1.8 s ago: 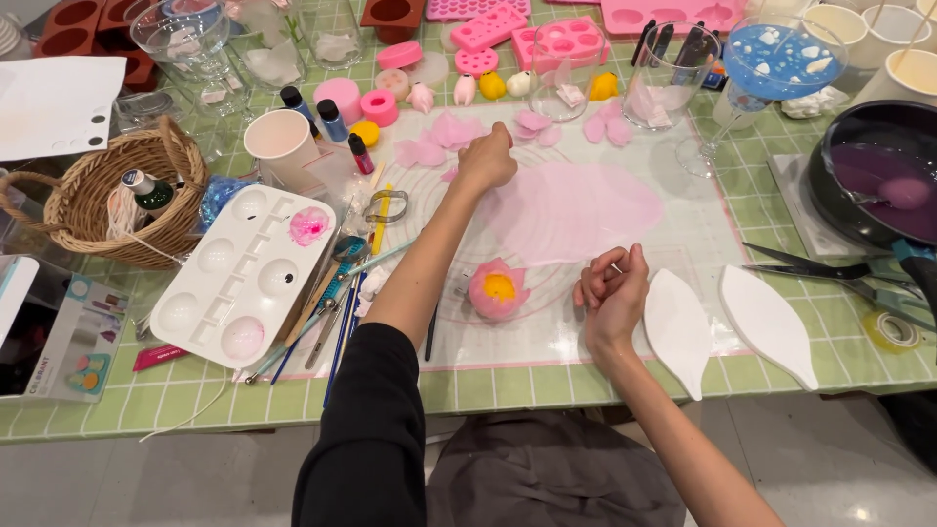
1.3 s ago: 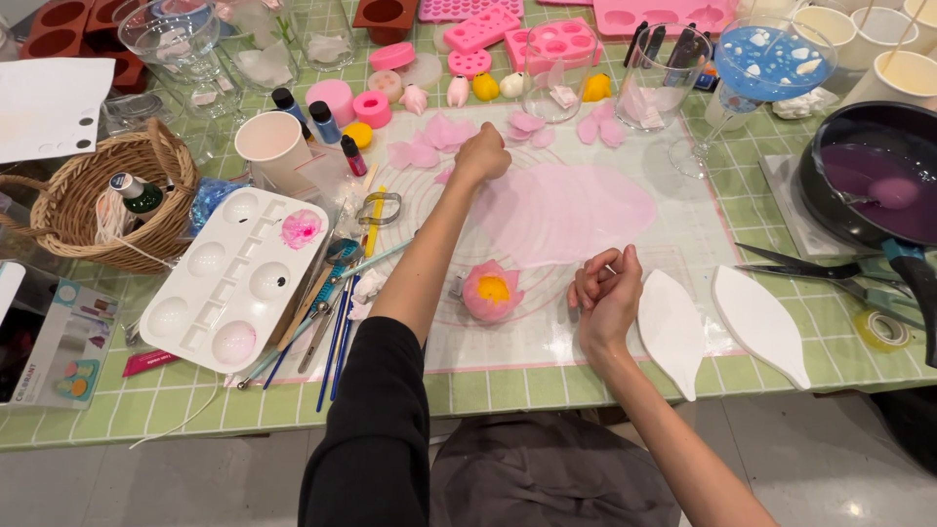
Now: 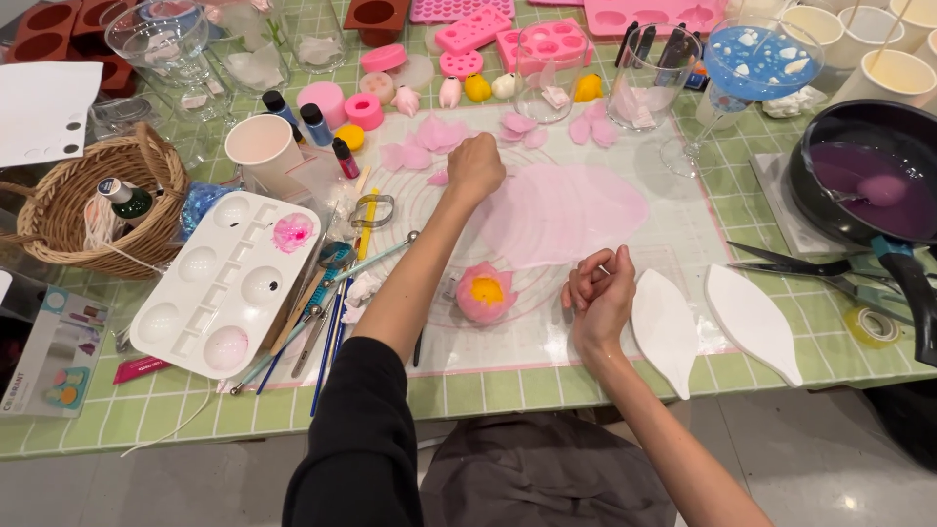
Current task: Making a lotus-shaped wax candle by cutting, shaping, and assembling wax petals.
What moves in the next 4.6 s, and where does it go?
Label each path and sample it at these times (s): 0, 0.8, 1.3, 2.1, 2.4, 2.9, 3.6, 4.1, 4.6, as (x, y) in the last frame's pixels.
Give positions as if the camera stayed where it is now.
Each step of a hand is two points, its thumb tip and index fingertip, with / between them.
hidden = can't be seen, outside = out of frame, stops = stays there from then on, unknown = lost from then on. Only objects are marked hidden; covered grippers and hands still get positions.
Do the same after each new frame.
thin pink wax sheet: (562, 212) (556, 214) (564, 203) (608, 160) (602, 168) (659, 157) (669, 108) (665, 105) (731, 106)
left hand: (489, 164)/(490, 161) (521, 162)/(517, 166) (544, 136)/(540, 138) (636, 57)/(631, 69) (634, 73)/(629, 80) (648, 207)/(643, 145) (666, 118)/(650, 111) (667, 112)/(654, 107) (742, 111)/(726, 91)
right hand: (628, 249)/(591, 277) (588, 160)/(591, 130) (598, 167)/(601, 164) (606, 222)/(601, 180) (588, 226)/(598, 215) (662, 160)/(648, 161) (641, 223)/(655, 182) (644, 217)/(642, 200) (770, 113)/(657, 132)

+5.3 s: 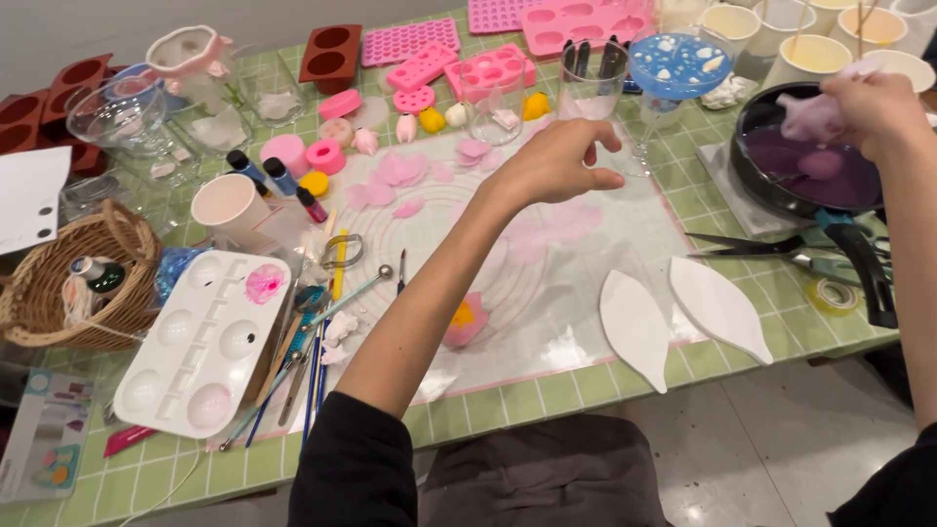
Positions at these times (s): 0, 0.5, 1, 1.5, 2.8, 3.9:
thin pink wax sheet: (817, 114) (788, 130) (743, 154) (743, 154) hidden hidden
pink lotus candle with yellow center: (466, 319) (466, 319) (450, 313) (349, 292) (323, 347) (323, 344)
white petal-shaped veiner mold half: (634, 326) (634, 326) (634, 326) (616, 313) (528, 336) (498, 342)
left hand: (617, 185)/(611, 148) (475, 341)/(470, 238) (453, 353)/(455, 244) (381, 332)/(324, 219) (354, 375)/(297, 291) (350, 390)/(288, 298)
right hand: (833, 76)/(830, 84) (731, 170)/(734, 152) (605, 334)/(633, 256) (596, 340)/(618, 255) (535, 331)/(567, 259) unknown

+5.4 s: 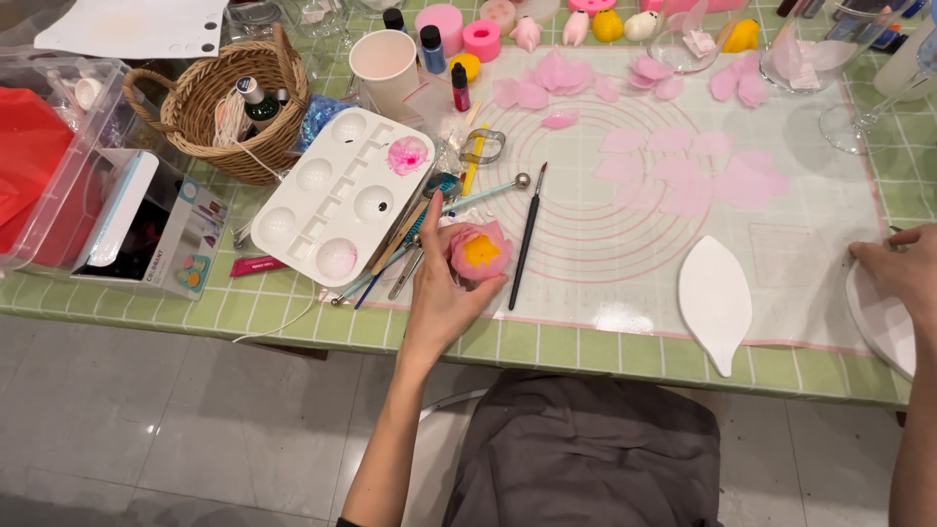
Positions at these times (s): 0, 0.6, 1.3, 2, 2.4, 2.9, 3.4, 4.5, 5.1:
pink lotus candle with yellow center: (479, 252) (463, 238) (537, 256) (438, 265) (466, 258) (469, 240) hidden (452, 238) (452, 238)
left hand: (503, 280)/(432, 193) (473, 265)/(437, 192) (514, 295)/(548, 190) (472, 326)/(417, 184) (495, 291)/(445, 197) (497, 283)/(448, 195) (581, 167)/(555, 179) (623, 128)/(633, 121) (614, 128)/(628, 124)
right hand: (857, 245)/(897, 244) (867, 238)/(878, 247) (587, 325)/(612, 314) (670, 307)/(676, 298) (819, 274)/(822, 286) (844, 271)/(842, 292) (806, 279)/(793, 257) (896, 258)/(903, 264) (885, 251)/(898, 271)

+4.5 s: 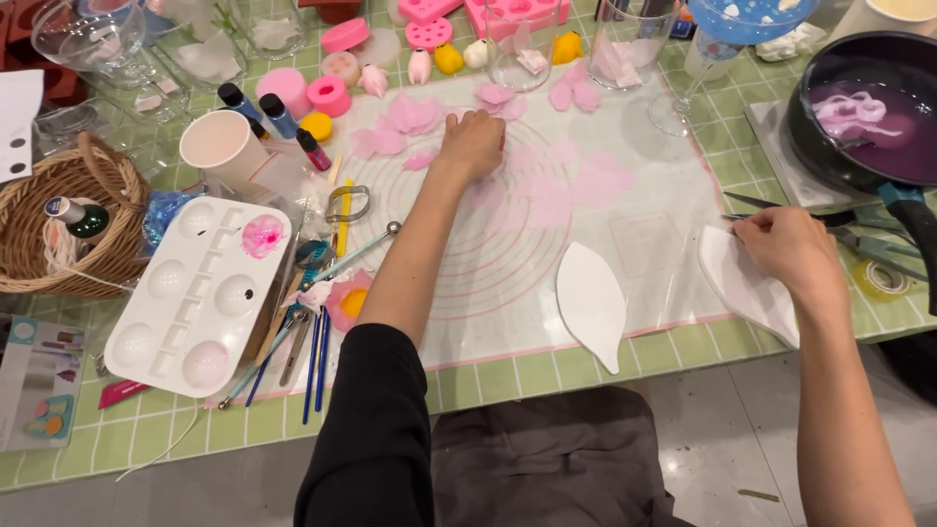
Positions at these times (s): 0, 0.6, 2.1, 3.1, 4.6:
white petal-shaped veiner mold half: (744, 284) (739, 280) (706, 262) (699, 260) (697, 262)
right hand: (741, 226)/(749, 229) (732, 221)/(747, 235) (711, 221)/(713, 214) (709, 229)/(707, 215) (707, 231)/(706, 216)

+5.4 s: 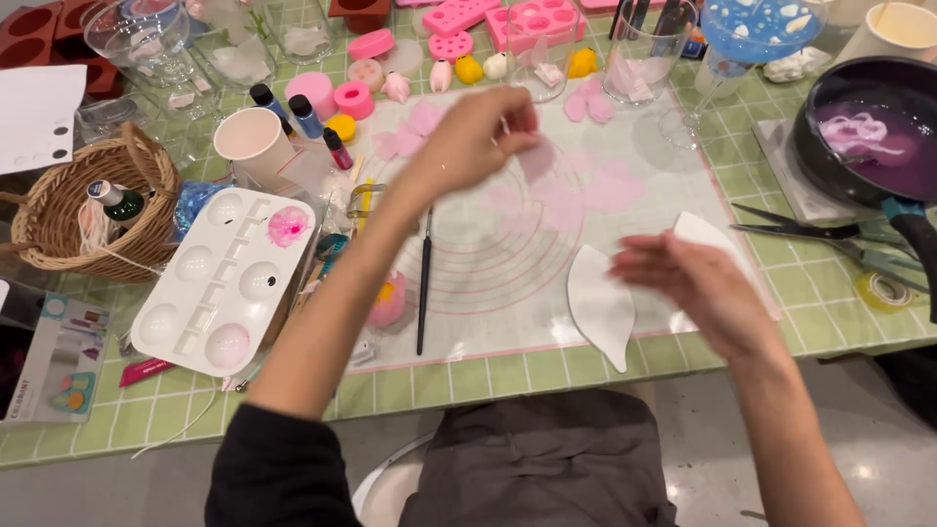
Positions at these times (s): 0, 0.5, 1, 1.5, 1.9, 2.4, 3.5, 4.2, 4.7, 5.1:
white petal-shaped veiner mold half: (600, 306) (600, 306) (600, 306) (600, 306) (600, 306) (600, 306) (596, 304) (586, 304) (517, 307) (515, 314)
white petal-shaped veiner mold half: (707, 249) (707, 249) (707, 249) (707, 249) (707, 249) (707, 249) (707, 249) (707, 249) (707, 249) (686, 262)
pink wax petal: (533, 155) (609, 281) (604, 297) (608, 293) (607, 305) (600, 312) (596, 315) (520, 322) stops
left hand: (534, 147)/(524, 135) (581, 294)/(584, 263) (599, 288)/(599, 252) (601, 284)/(604, 251) (599, 280)/(601, 249) (597, 289)/(601, 258) (590, 290)/(604, 247) (569, 267)/(583, 234) (505, 267)/(511, 229) (498, 266)/(501, 233)
right hand: (669, 235)/(627, 243) (637, 280)/(614, 276) (621, 297)/(604, 287) (617, 319)/(607, 301) (625, 319)/(610, 304) (639, 311)/(622, 296) (621, 357)/(625, 301) (609, 365)/(617, 302) (546, 366)/(549, 303) (672, 303)/(710, 264)

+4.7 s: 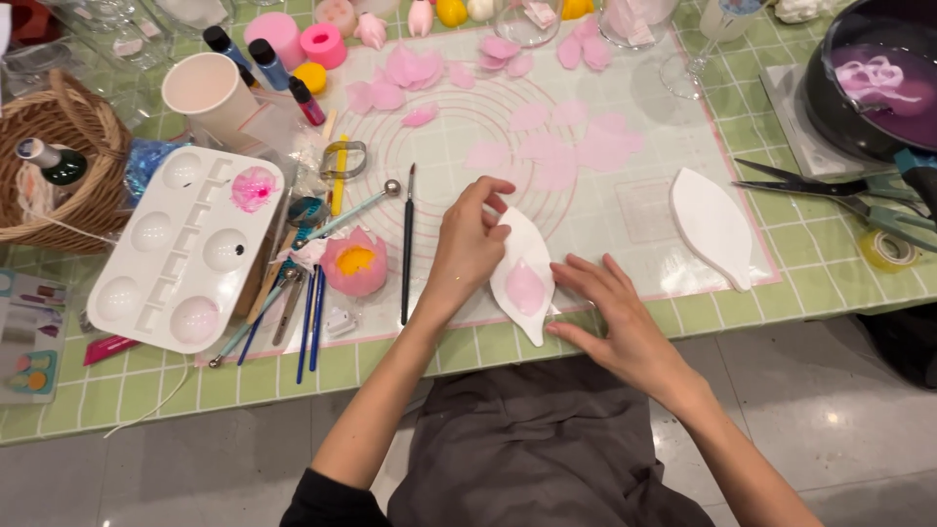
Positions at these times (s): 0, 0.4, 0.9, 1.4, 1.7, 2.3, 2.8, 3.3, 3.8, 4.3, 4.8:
white petal-shaped veiner mold half: (712, 227) (702, 223) (741, 210) (516, 269) (525, 269) (526, 273) (523, 272) stops
left hand: (505, 232)/(512, 191) (499, 231)/(502, 195) (464, 262)/(471, 237) (483, 258)/(467, 218) (497, 263)/(483, 225) (498, 268)/(477, 225) (503, 296)/(499, 271) (523, 356)/(526, 340) (519, 345)/(520, 334) (516, 342)/(519, 330) (530, 348)/(529, 310)
right hand: (551, 334)/(554, 269) (680, 267)/(722, 225) (780, 199)/(775, 193) (561, 270)/(551, 241) (569, 272)/(560, 249) (565, 278)/(558, 258) (561, 285)/(564, 261) (556, 338)/(541, 317) (565, 333)/(547, 317) (558, 349)/(544, 315) (552, 333)/(544, 312)

